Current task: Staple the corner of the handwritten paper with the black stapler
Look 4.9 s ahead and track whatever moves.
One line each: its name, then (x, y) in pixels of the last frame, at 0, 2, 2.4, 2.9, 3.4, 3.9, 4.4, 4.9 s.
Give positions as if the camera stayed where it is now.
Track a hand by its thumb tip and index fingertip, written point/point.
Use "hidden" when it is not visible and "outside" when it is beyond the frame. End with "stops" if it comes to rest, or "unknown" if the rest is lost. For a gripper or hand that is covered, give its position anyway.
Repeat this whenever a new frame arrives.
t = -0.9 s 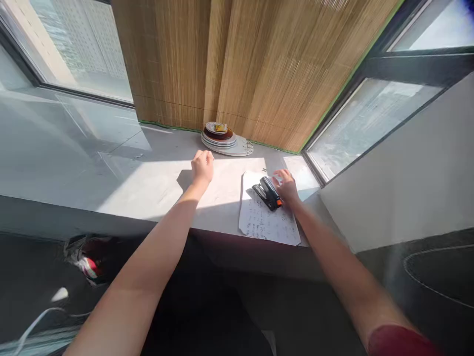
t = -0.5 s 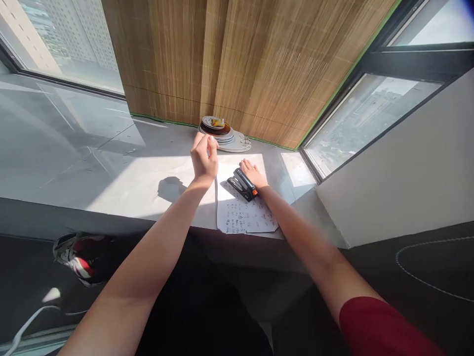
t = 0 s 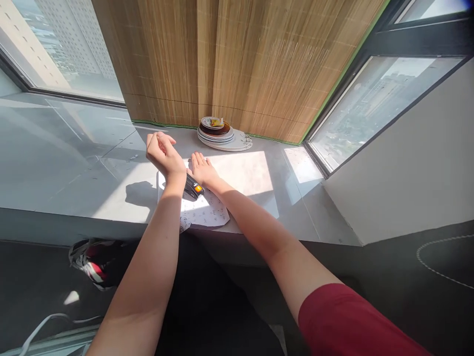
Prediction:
black stapler: (193, 186) (238, 184) (237, 182) (234, 181) (223, 177) (224, 187) (239, 188) (239, 188)
handwritten white paper: (194, 198) (233, 209) stops
left hand: (155, 135)/(173, 145) (210, 178)/(217, 173) (203, 178)/(212, 174) (199, 176)/(211, 173) unknown
right hand: (188, 168)/(194, 155) (249, 196)/(249, 186) (252, 192)/(248, 184) (241, 188)/(238, 182) (232, 189)/(228, 187) (229, 189)/(226, 184) (203, 196)/(201, 195) (272, 188)/(265, 188)

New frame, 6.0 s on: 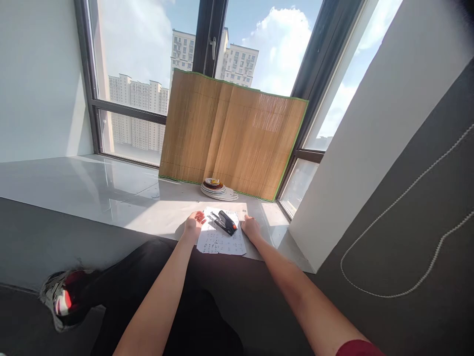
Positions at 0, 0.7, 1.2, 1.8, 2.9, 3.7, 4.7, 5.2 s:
black stapler: (225, 222) (225, 222) (225, 222) (226, 224) (225, 225) (227, 224) (252, 222) (247, 217)
left hand: (198, 214)/(205, 212) (202, 211)/(204, 212) (206, 211)/(211, 211) (213, 220)/(217, 219) (212, 221)/(214, 221) (216, 227)/(218, 217) (213, 228)/(218, 226) (232, 228)/(238, 222)
right hand: (247, 222)/(245, 222) (244, 224)/(242, 223) (228, 223)/(228, 219) (228, 228)/(227, 223) (229, 229)/(227, 223) (229, 227)/(227, 222) (252, 222)/(251, 216) (245, 218)/(246, 215)

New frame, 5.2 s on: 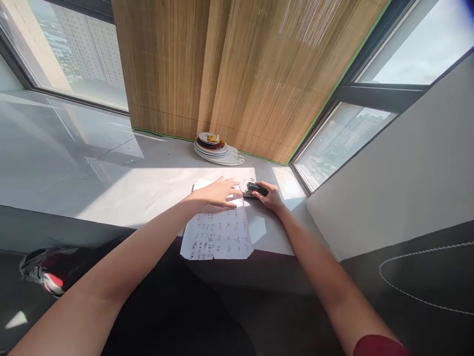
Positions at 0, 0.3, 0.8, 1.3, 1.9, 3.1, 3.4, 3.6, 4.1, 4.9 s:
left hand: (236, 207)/(243, 198) (239, 213)/(246, 202) (241, 213)/(246, 201) (242, 213)/(246, 200) (241, 213)/(248, 202) (240, 212)/(246, 192) (241, 212)/(243, 194) (241, 211)/(242, 196) (240, 210)/(242, 199) (227, 181)/(227, 181)
right hand: (252, 192)/(253, 187) (250, 191)/(247, 182) (251, 189)/(245, 182) (250, 189)/(244, 183) (250, 189)/(243, 183) (255, 185)/(254, 176) (255, 184)/(253, 176) (254, 184)/(253, 177) (254, 185)/(253, 177) (254, 189)/(257, 184)

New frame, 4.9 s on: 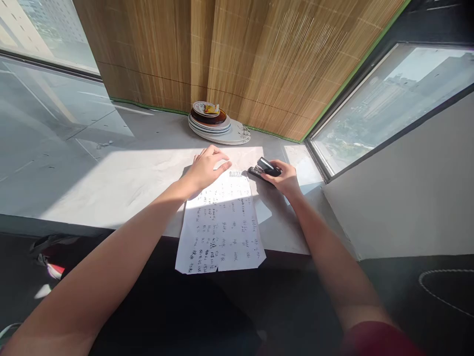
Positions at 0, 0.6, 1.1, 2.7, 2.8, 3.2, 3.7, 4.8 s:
black stapler: (266, 169) (221, 194) (241, 193) (180, 181) (180, 181) (180, 181) (216, 179) (227, 177)
handwritten white paper: (220, 220) (220, 220) (246, 221) (187, 203) (205, 207) (224, 205) stops
left hand: (229, 165)/(229, 166) (197, 147)/(197, 157) (198, 148)/(197, 157) unknown
right hand: (261, 174)/(265, 168) (220, 199)/(225, 198) (234, 197)/(237, 194) (182, 157)/(187, 144) (198, 159)/(202, 149) (223, 159)/(224, 152) (217, 192)/(218, 182) (249, 162)/(251, 175)

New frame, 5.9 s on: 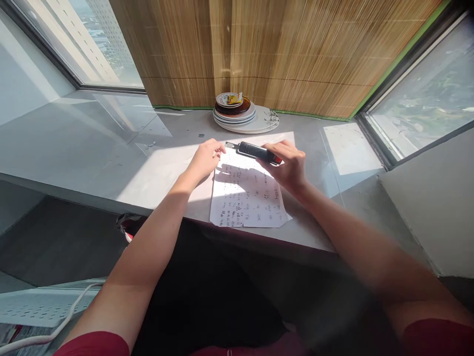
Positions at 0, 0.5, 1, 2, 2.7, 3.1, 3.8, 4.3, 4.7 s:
black stapler: (258, 153) (254, 153) (255, 152) (256, 152) (258, 151) (270, 146) (251, 170) (246, 169) (246, 169)
left hand: (218, 154)/(225, 156) (232, 164)/(232, 158) (230, 162)/(230, 158) unknown
right hand: (258, 159)/(256, 155) (259, 159)/(252, 160) (263, 156)/(254, 156) (257, 161)/(255, 159) (260, 159)/(256, 157) (268, 152)/(267, 144) (247, 168)/(249, 155) (243, 174)/(239, 171) (254, 163)/(250, 159)

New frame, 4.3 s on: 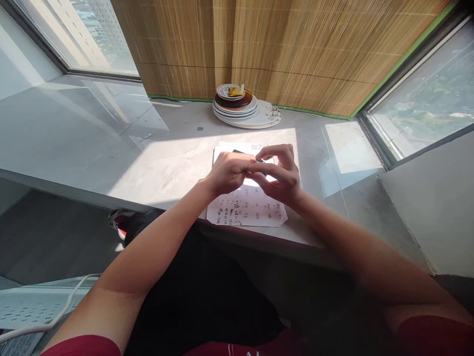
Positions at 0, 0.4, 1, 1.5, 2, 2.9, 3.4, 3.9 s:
left hand: (250, 169)/(252, 178) (254, 168)/(263, 163) (227, 140)/(230, 145) (200, 142)/(204, 139) (205, 139)/(210, 140) (227, 157)/(230, 162) (227, 165)/(226, 165) (217, 163)/(219, 163)
right hand: (245, 170)/(241, 167) (257, 158)/(253, 155) (300, 144)/(301, 142) (300, 147)/(295, 139) (289, 147)/(283, 145) (247, 172)/(245, 163) (248, 172)/(247, 165) (248, 171)/(251, 169)

